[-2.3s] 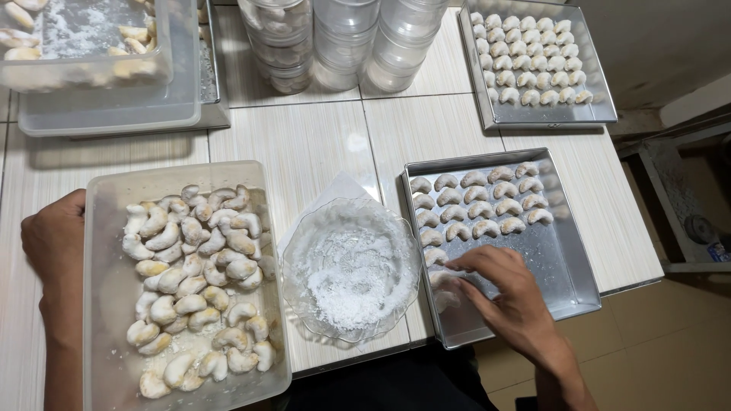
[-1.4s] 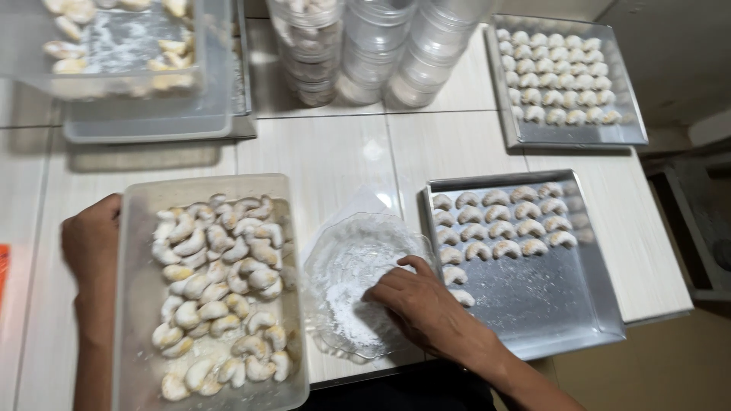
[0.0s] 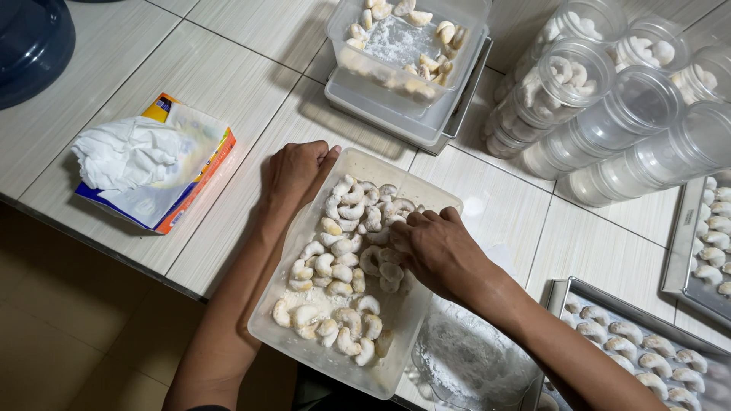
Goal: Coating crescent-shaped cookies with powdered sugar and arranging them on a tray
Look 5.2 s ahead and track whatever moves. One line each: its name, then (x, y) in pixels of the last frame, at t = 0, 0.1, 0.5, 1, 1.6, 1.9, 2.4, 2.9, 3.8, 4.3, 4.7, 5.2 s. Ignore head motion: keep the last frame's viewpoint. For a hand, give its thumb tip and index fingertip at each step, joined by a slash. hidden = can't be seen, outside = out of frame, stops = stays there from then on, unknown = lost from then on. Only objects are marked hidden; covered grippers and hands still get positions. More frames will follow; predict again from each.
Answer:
crescent-shaped cookie: hidden hidden (406, 237) hidden hidden hidden hidden hidden (490, 361) (481, 346) (487, 349) (494, 353)
left hand: (336, 150)/(313, 171) (336, 150)/(313, 171) (339, 147)/(316, 169) (344, 144)/(326, 163) (345, 144)/(324, 162) (341, 144)/(323, 161) (343, 144)/(323, 163) (343, 144)/(323, 164) (339, 146)/(323, 164) (319, 154)/(322, 160) (320, 154)/(315, 162) (319, 154)/(315, 160)
right hand: (404, 262)/(402, 246) (406, 261)/(403, 243) (419, 254)/(404, 238) (484, 324)/(471, 318) (472, 346)/(470, 352) (507, 341)/(493, 338) (486, 355)/(479, 360) (482, 364)/(479, 370) (499, 368)/(494, 353) (489, 365)/(477, 341) (500, 372)/(483, 353) (506, 368)/(497, 357)

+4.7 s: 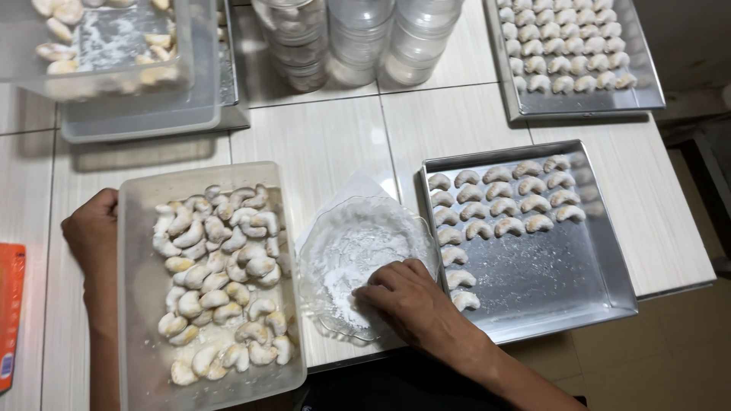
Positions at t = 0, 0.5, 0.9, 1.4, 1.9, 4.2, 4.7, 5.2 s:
crescent-shaped cookie: (355, 294) (364, 293) (371, 292) (346, 292) (346, 301) (478, 250) (478, 247) (477, 244)
right hand: (370, 308)/(354, 299) (383, 297)/(372, 293) (382, 294)/(371, 288) (369, 304)/(344, 292) (356, 304)/(349, 296) (484, 258)/(482, 240) (486, 255)/(483, 239) (482, 257)/(477, 234)

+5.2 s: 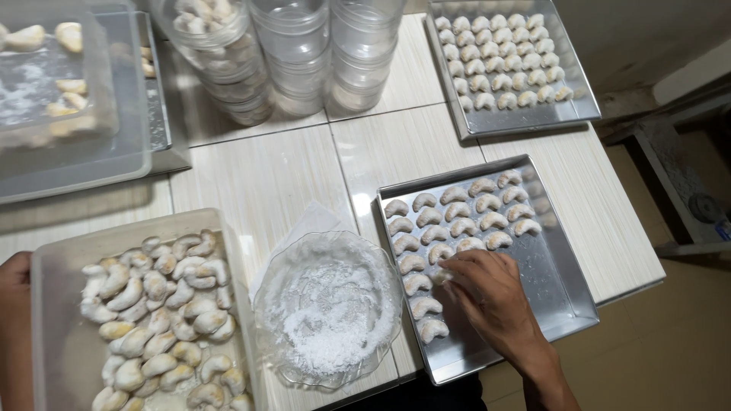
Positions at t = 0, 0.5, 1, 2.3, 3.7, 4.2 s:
crescent-shaped cookie: (440, 275) (433, 292) stops
crescent-shaped cookie: hidden hidden hidden (89, 336) hidden (296, 378)
left hand: (71, 275)/(63, 271) (48, 270)/(58, 269) (29, 266)/(36, 293) (5, 291)/(18, 312) (42, 278)/(53, 280) (44, 278)/(52, 281)
right hand: (447, 287)/(440, 265) (324, 335)/(337, 336) (282, 320)/(264, 313) (97, 341)/(85, 330) (341, 328)/(342, 328) (319, 378)/(296, 379)

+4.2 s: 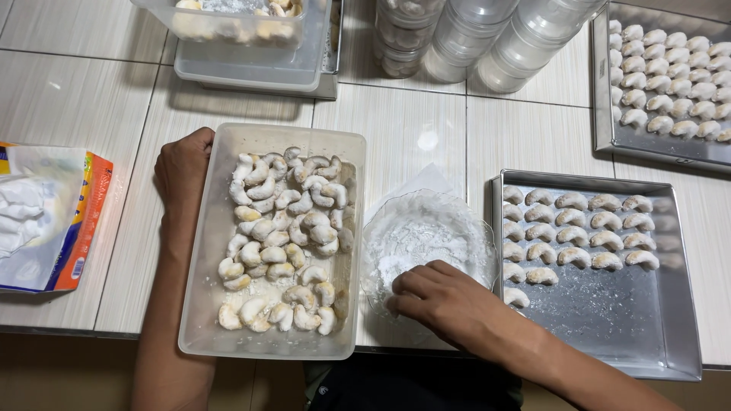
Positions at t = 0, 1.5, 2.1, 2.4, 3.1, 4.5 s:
crescent-shaped cookie: (392, 305) (421, 298) (422, 287) hidden hidden (420, 294)
right hand: (414, 312)/(391, 306) (436, 311)/(426, 303) (434, 294)/(431, 295) (425, 300)/(421, 299) (426, 295)/(413, 287) (436, 303)/(429, 287)

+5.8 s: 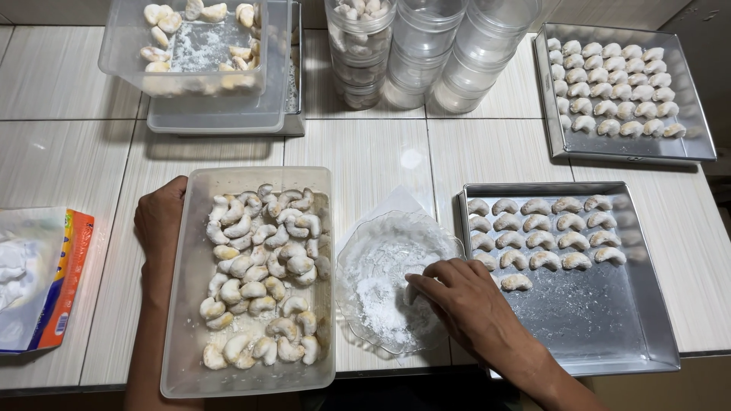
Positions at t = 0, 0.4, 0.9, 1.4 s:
left hand: (202, 184)/(180, 209) (197, 190)/(180, 209) (194, 194)/(180, 209) (183, 200)/(179, 208)
right hand: (426, 295)/(407, 280) (402, 304)/(380, 291) (391, 315)/(387, 313) (411, 297)/(404, 284)

